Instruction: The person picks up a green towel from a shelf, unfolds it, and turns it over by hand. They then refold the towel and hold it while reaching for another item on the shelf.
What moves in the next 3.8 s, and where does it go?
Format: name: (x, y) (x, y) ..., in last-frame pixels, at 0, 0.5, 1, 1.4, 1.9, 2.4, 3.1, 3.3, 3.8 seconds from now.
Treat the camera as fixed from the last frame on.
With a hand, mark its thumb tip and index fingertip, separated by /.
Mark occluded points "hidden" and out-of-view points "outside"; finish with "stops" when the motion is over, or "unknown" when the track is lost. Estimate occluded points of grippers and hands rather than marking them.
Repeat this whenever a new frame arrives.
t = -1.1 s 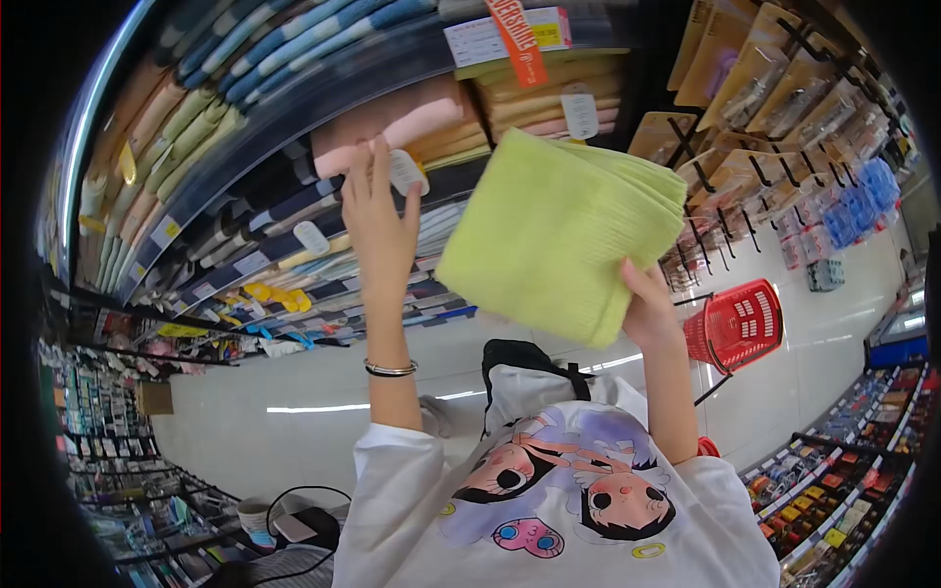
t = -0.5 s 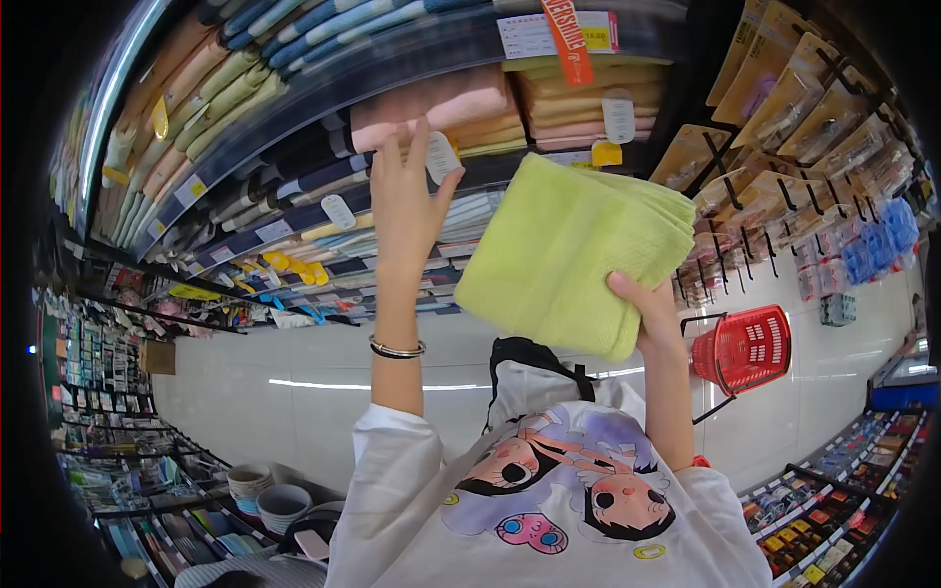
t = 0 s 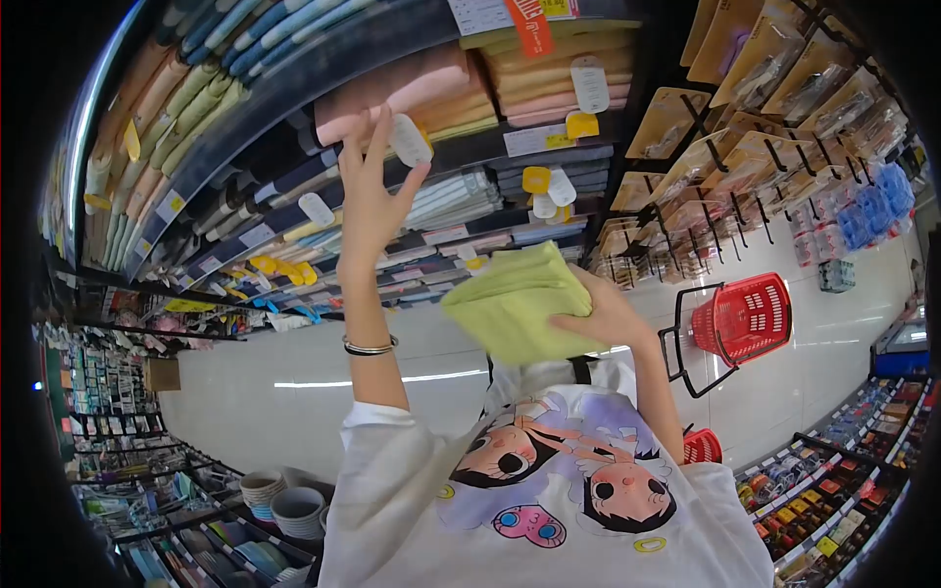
folded lime-green towel: (522, 304) (536, 313) (532, 306) (542, 285) (552, 291) (463, 298) (383, 197) (348, 209) (353, 268)
left hand: (412, 163)/(385, 114) (449, 304)/(451, 289) (493, 335)/(489, 302) (512, 312)/(488, 265) (455, 324)/(492, 267) (384, 352)/(450, 272) (338, 201)/(368, 184) (356, 195)/(382, 177) (360, 225)/(377, 204)
right hand: (560, 322)/(558, 280) (564, 324)/(561, 292) (563, 302)/(556, 268) (605, 244)/(604, 249) (614, 235)/(617, 242) (438, 274)/(459, 234) (400, 236)/(423, 188) (332, 277)/(310, 246) (388, 282)/(398, 239)

